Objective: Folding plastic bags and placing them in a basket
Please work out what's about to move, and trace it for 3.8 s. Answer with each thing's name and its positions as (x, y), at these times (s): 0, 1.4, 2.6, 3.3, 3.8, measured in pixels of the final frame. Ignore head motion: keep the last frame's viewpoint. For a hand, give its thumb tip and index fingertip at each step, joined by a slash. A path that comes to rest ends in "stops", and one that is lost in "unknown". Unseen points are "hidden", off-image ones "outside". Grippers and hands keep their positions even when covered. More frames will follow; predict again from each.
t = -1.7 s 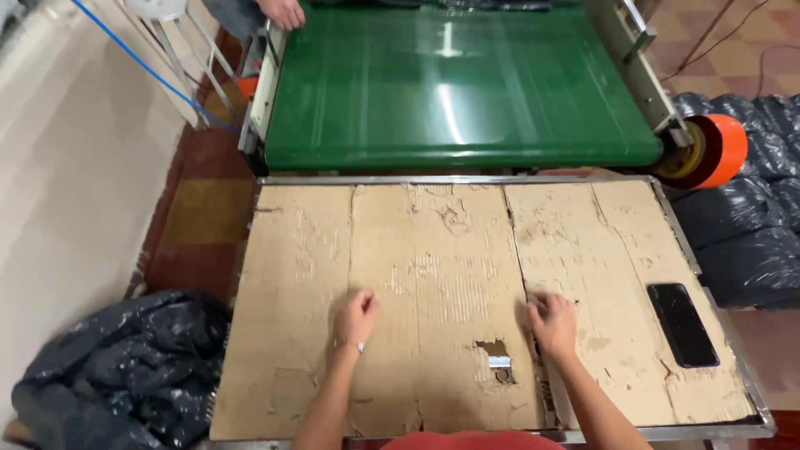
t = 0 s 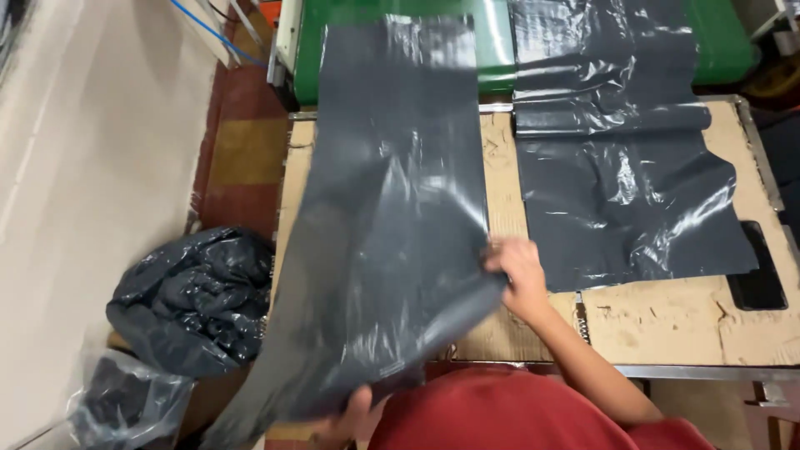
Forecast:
black plastic bag: (381, 231) (415, 195) (429, 260) (426, 266) (432, 295)
left hand: (358, 390)/(354, 388) (408, 255)/(393, 232) (354, 246)/(328, 235) (381, 329)/(369, 294) (384, 292)/(396, 298)
right hand: (500, 284)/(487, 271) (496, 199)/(505, 174) (515, 270)/(526, 270) (458, 271)/(456, 247) (448, 339)/(447, 343)

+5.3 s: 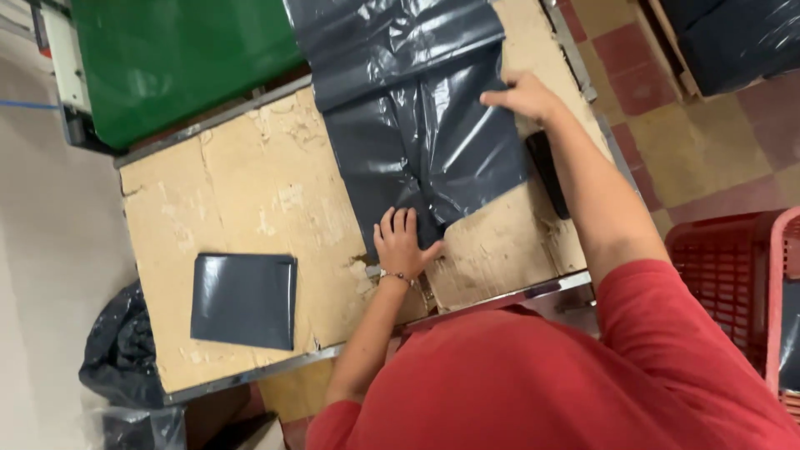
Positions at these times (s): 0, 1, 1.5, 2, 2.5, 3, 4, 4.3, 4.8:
black plastic bag: (412, 112) (416, 225) (398, 142) (414, 141) (416, 138) (430, 187) (465, 208) (472, 200) (407, 239)
left hand: (442, 241)/(411, 212) outside (271, 121)/(277, 129) (336, 140)/(300, 129) (406, 155)/(396, 137) (313, 160)/(333, 160) (395, 198)/(412, 224) (417, 190)/(396, 188) (334, 277)/(318, 269)
right hand: (481, 102)/(486, 94) (581, 290)/(574, 272) (466, 59)/(476, 72) (463, 69)/(487, 55) (440, 23)/(448, 4) (514, 184)/(503, 182) (487, 264)/(485, 270) (506, 227)/(491, 236) (425, 245)/(427, 220)

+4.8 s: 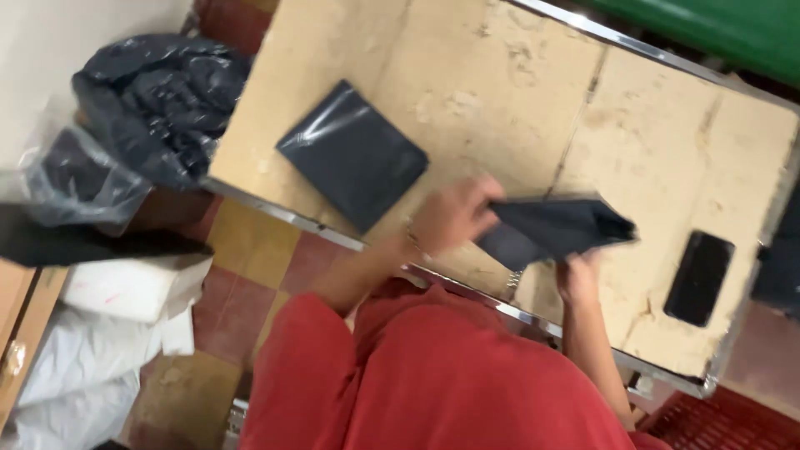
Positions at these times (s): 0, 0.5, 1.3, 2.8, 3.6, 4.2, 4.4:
black plastic bag: (552, 228) (369, 149) (450, 244) outside hidden hidden hidden
left hand: (499, 213)/(496, 195) (330, 117)/(310, 105) (445, 218)/(456, 215) (604, 360)/(622, 341) (441, 244)/(456, 218) (377, 132)/(376, 124) (382, 128)/(378, 127)
right hand: (549, 242)/(568, 225) (391, 181)/(403, 171) (467, 263)/(482, 233) outside (621, 268)/(642, 265) (525, 199)/(554, 187) (525, 201)/(554, 188)

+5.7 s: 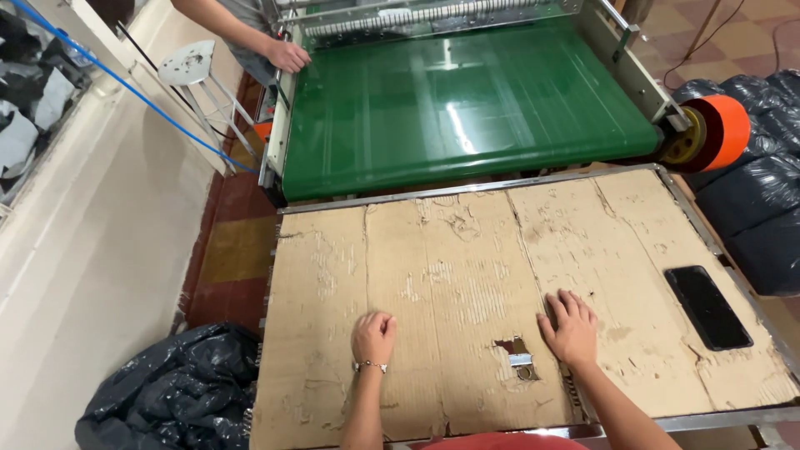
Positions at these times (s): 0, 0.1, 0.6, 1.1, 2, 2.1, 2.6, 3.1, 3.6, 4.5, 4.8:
black plastic bag: hidden hidden hidden (374, 65) (373, 209) (377, 249) (378, 299) (370, 314) (366, 303) (400, 313) (414, 278)
left hand: (393, 319)/(388, 323) (393, 319)/(388, 323) (395, 314)/(390, 317) (402, 225)/(400, 228) (368, 319)/(375, 324) (376, 366)/(379, 383) (386, 347)/(363, 332) (406, 408)/(403, 410) (391, 439)/(355, 390) (302, 292)/(304, 283) (318, 261)/(320, 270)
right hand: (538, 316)/(547, 297) (538, 316)/(547, 297) (539, 313)/(548, 294) (533, 224)/(534, 221) (530, 300)/(499, 298) (488, 306)/(470, 311) (468, 343)/(472, 310) (458, 326)/(459, 332) (447, 356)/(443, 336) (540, 257)/(545, 262) (469, 216)/(472, 217)

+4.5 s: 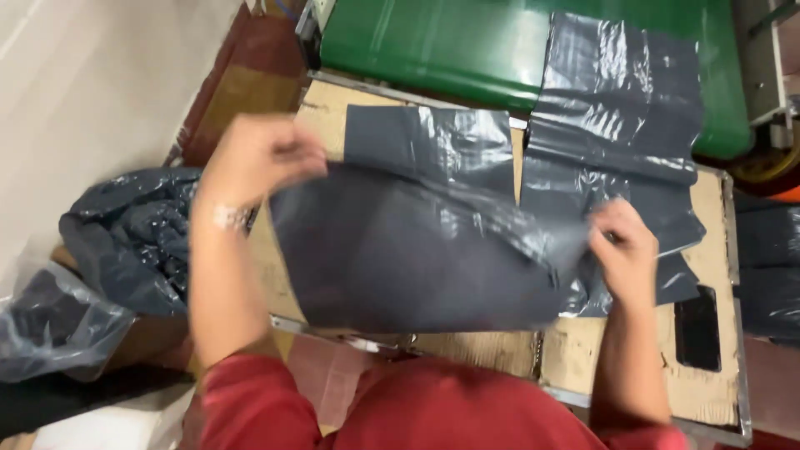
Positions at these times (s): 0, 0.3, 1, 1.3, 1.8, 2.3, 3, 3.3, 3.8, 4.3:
black plastic bag: (419, 231) (429, 196) (435, 199) (446, 223) (427, 251) (423, 261) (386, 255) (363, 253) stops
black plastic bag: (615, 156) (615, 156) (615, 156) (615, 156) (615, 156) (615, 156) (615, 156) (585, 218) (600, 192) (614, 214)
left hand: (318, 168)/(323, 160) (335, 140)/(333, 151) (383, 173)/(365, 157) (355, 167)/(394, 186) (357, 223)/(336, 209) (389, 352)/(379, 342) (348, 235)/(336, 221) (517, 319)/(524, 283) (586, 334)/(569, 288) (515, 301)/(529, 289)
right hand: (584, 225)/(586, 233) (511, 151)/(512, 153) (476, 139)/(488, 121) (493, 183)/(497, 178) (505, 288)/(494, 276) (397, 340)/(396, 312) (570, 300)/(567, 294) (689, 259)/(704, 254) (667, 253)/(670, 239) (705, 290)/(718, 291)

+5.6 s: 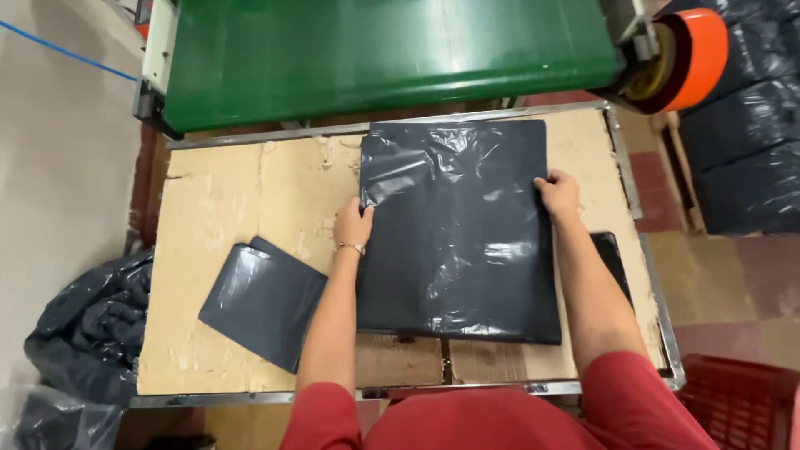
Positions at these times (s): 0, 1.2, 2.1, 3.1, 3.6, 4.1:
black plastic bag: (456, 229) (460, 277) (495, 315) (498, 349) (305, 304) (321, 312)
left hand: (372, 206)/(362, 208) (361, 208)/(367, 214) (471, 330)/(467, 326) (387, 350)/(388, 338) (202, 287)/(201, 289) (219, 282)/(223, 280)
right hand: (532, 180)/(536, 180) (530, 327)/(519, 315) (462, 380)/(457, 371) (490, 351)/(486, 333) (317, 324)/(313, 312) (311, 326)/(309, 300)

